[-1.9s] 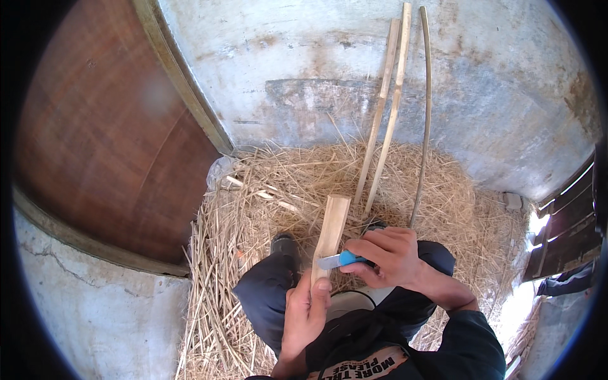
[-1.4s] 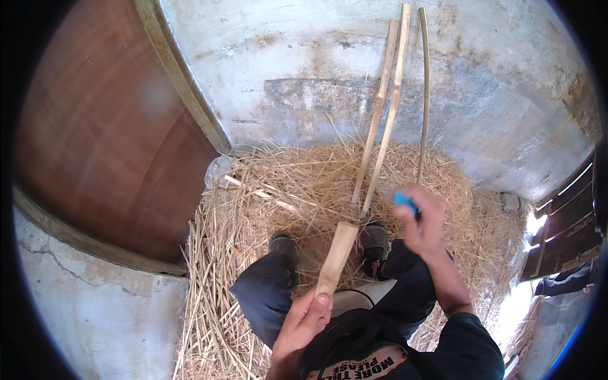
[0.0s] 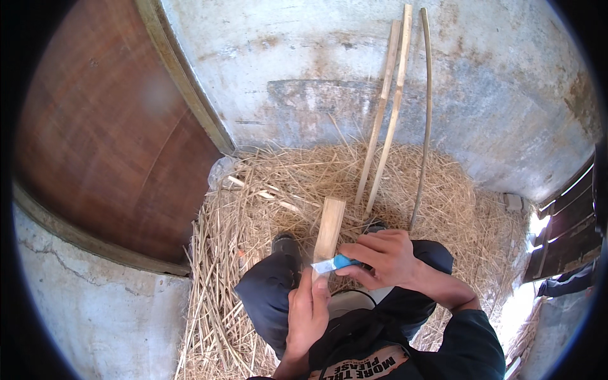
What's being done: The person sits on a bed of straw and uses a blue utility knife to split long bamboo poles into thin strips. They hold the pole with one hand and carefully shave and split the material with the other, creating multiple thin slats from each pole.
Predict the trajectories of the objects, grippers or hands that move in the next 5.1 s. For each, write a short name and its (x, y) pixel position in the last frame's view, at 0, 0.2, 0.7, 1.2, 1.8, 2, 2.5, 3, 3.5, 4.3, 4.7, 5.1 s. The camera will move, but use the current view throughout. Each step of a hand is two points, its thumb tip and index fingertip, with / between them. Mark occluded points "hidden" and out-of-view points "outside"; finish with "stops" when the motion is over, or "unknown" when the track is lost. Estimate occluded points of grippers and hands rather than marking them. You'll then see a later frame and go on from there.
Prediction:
blue utility knife: (340, 261) (341, 258) (388, 195) (342, 213) (367, 184) (410, 219) (435, 329) (432, 336) (434, 350) hidden hidden hidden
wide split bamboo slat: (324, 250) (325, 248) (296, 276) (314, 280) (312, 288) (312, 285) (312, 289) (185, 263) (139, 119) (345, 74) (364, 77) (378, 72)
left hand: (323, 277)/(324, 279) (323, 279)/(325, 281) (292, 287)/(305, 298) (306, 279)/(320, 292) (317, 311)/(322, 308) (317, 310)/(323, 307) (314, 306)/(323, 306) (192, 282)/(214, 287) (113, 68)/(157, 71) (358, 68)/(356, 63) (371, 92)/(370, 85) (380, 93)/(380, 87)
right hand: (338, 273)/(345, 251) (346, 252)/(352, 233) (379, 203)/(378, 191) (325, 231)/(316, 219) (362, 190)/(357, 195) (407, 226)/(407, 223) (420, 330)/(421, 330) (417, 335)/(417, 337) (422, 352)/(423, 355) (422, 354)/(423, 356) (419, 350)/(421, 353) (418, 348)/(420, 351)

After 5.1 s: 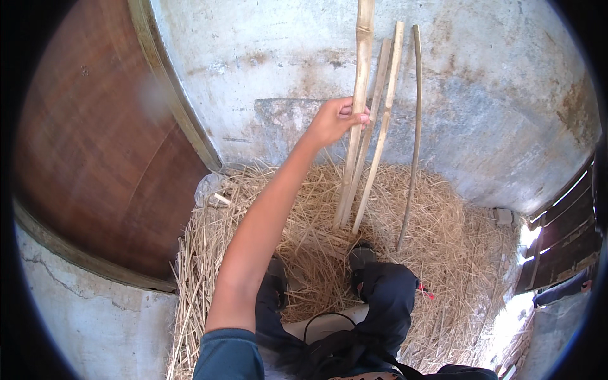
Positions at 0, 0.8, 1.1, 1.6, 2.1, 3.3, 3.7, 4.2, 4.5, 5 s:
blue utility knife: hidden hidden hidden (424, 271) (394, 146) (357, 144) (337, 173) (341, 158) (310, 212) (292, 213)
pale bamboo slat with a node: (384, 129) (384, 129) (384, 129) (384, 129) (384, 127) (241, 120) (222, 148) (256, 143) (250, 154) (298, 171)
left hand: (368, 116)/(367, 110) (358, 114)/(352, 100) (343, 132)/(342, 122) (325, 257)/(320, 247) (327, 292)/(320, 277) (291, 241)/(283, 216) (318, 249)/(311, 225) (271, 227)/(276, 218) (248, 218)/(251, 219) (271, 236)/(262, 232)
right hand: (408, 364)/(410, 367) (409, 364)/(411, 367) (409, 365)/(413, 369) (421, 279)/(421, 279) (380, 138)/(383, 137) (309, 147)/(313, 143) (298, 173)/(293, 173) (321, 146)/(307, 142) (306, 203)/(297, 194) (291, 222)/(287, 213)

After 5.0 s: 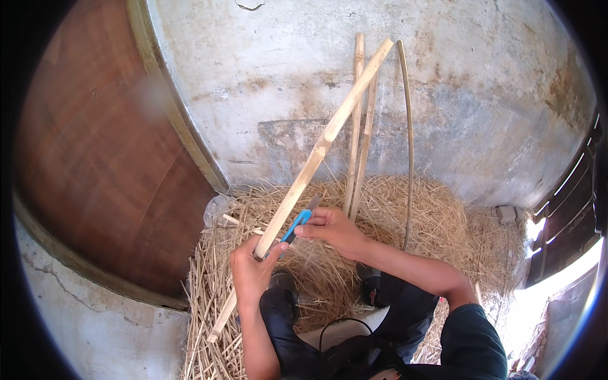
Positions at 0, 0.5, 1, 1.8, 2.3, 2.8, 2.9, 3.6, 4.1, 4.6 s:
blue utility knife: (299, 223) (273, 227) (251, 228) (248, 227) (249, 224) (248, 226) stops
pale bamboo slat with a node: (302, 180) (277, 180) (245, 173) (244, 172) (246, 173) (241, 171) (239, 171) (238, 174) (241, 172) (242, 170)
thin flat bamboo strip: (478, 293) (478, 293) (438, 272) (440, 267) (476, 161) (421, 126) (409, 126) (367, 157) (360, 133) (336, 142)
left hand: (282, 245)/(273, 242) (272, 253)/(263, 248) (250, 254)/(243, 254) stops
right hand: (299, 231)/(295, 224) (356, 207)/(350, 190) (430, 282)/(441, 277) (440, 273)/(442, 270) (466, 174)/(467, 165) (417, 125)/(412, 119) (409, 121)/(403, 118) (385, 127)/(363, 119) (366, 137)/(354, 134) (344, 155)/(337, 154)

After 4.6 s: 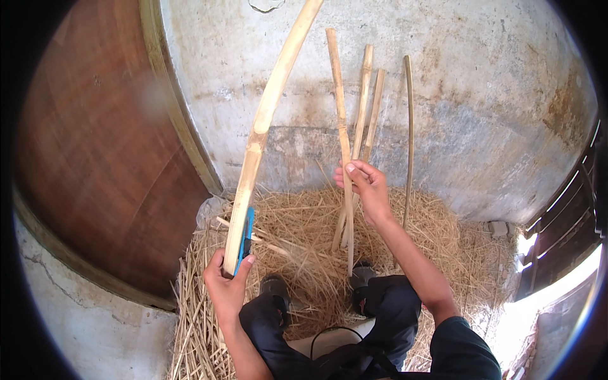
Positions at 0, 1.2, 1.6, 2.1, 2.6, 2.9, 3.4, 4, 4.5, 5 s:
blue utility knife: (246, 234) (245, 227) (243, 230) (245, 233) (246, 232) (240, 235) (243, 229) (244, 224) (246, 224) (264, 227)
pale bamboo slat with a node: (250, 173) (261, 178) (254, 179) (259, 177) (259, 179) (254, 181) (261, 182) (265, 178) (267, 179) (280, 187)
thin flat bamboo strip: (346, 152) (343, 170) (344, 183) (394, 157) (412, 157) (457, 175) (483, 203) (445, 276) hidden hidden
left hand: (250, 256)/(242, 256) (253, 256)/(242, 254) (251, 256)/(241, 255) (252, 257)/(241, 255) (251, 256)/(241, 255) (248, 258)/(238, 257) (250, 259)/(240, 258) (251, 261)/(240, 258) (253, 261)/(242, 257) (269, 259)/(259, 254)
right hand: (348, 165)/(340, 164) (332, 196)/(332, 190) (340, 190)/(339, 187) (398, 150)/(394, 149) (417, 149)/(412, 147) (470, 161)/(462, 151) (490, 192)/(481, 184) (443, 280)/(437, 283) (418, 319)/(422, 319) (406, 251)/(404, 246)

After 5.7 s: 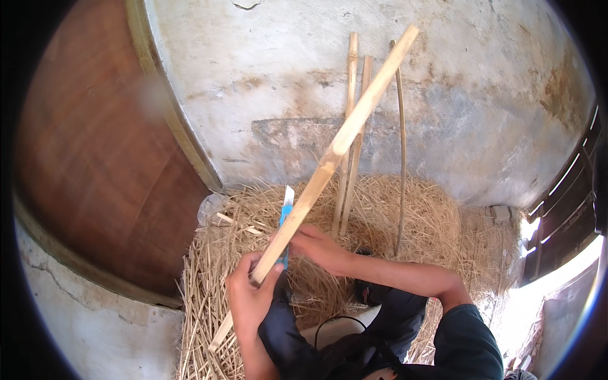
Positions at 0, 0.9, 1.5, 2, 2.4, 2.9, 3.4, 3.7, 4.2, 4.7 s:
blue utility knife: (285, 223) (441, 322) (435, 330) (424, 327) (430, 324) (470, 277) (399, 245) (403, 236) (404, 232) (437, 243)
pale bamboo slat with a node: (311, 193) (255, 244) (256, 250) (260, 244) (257, 244) (248, 249) (244, 250) (227, 250) (204, 252) (213, 119)
thin flat bamboo strip: hidden (445, 302) (445, 302) (435, 313) (428, 321) (455, 284) (369, 139) (334, 148) (335, 144) (418, 121)
left hand: (276, 266)/(266, 261) (245, 319)/(240, 323) (246, 320)/(240, 322) (246, 316)/(242, 318) (243, 317)/(239, 320) (244, 315)/(239, 318) (244, 316)/(239, 318) (241, 317)/(238, 320) (227, 313)/(225, 319) (232, 170)/(239, 173)
right hand: (287, 232)/(274, 234) (437, 316)/(437, 318) (423, 328)/(424, 330) (422, 326)/(426, 326) (429, 323)/(431, 325) (468, 272)/(471, 270) (395, 238)/(394, 230) (385, 231)/(392, 223) (389, 227)/(396, 218) (422, 229)/(431, 223)

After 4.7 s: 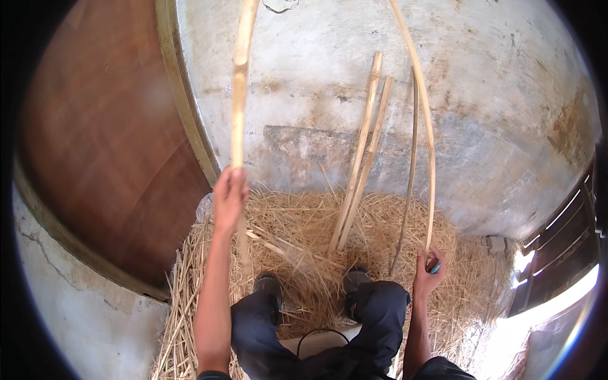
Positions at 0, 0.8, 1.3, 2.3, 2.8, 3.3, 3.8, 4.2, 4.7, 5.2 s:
blue utility knife: (434, 268) (435, 285) (435, 272) (406, 194) (350, 244) (333, 273) (317, 292) (311, 295) (311, 289) (413, 166)
pale bamboo slat with a node: (237, 119) (334, 181) (333, 193) stops
thin flat bamboo strip: (430, 147) (430, 175) (386, 167) (303, 230) (297, 220) (296, 200) (322, 206) (318, 205) (314, 207) (335, 236)
left hand: (244, 172)/(251, 176) (327, 213)/(331, 218) (297, 192)/(287, 191) (243, 310)/(248, 303) (273, 298)/(296, 295) (282, 297)/(285, 281) (301, 307)/(293, 286) (301, 306)/(300, 295) (298, 302)/(296, 308) (302, 325)/(303, 311)
right hand: (422, 253)/(431, 248) (421, 271)/(430, 268) (424, 259)/(432, 252) (377, 215)/(384, 182) (344, 255)/(340, 258) (331, 285)/(325, 264) (319, 302)/(316, 281) (314, 305)/(311, 284) (313, 299)/(315, 280) (407, 174)/(403, 178)

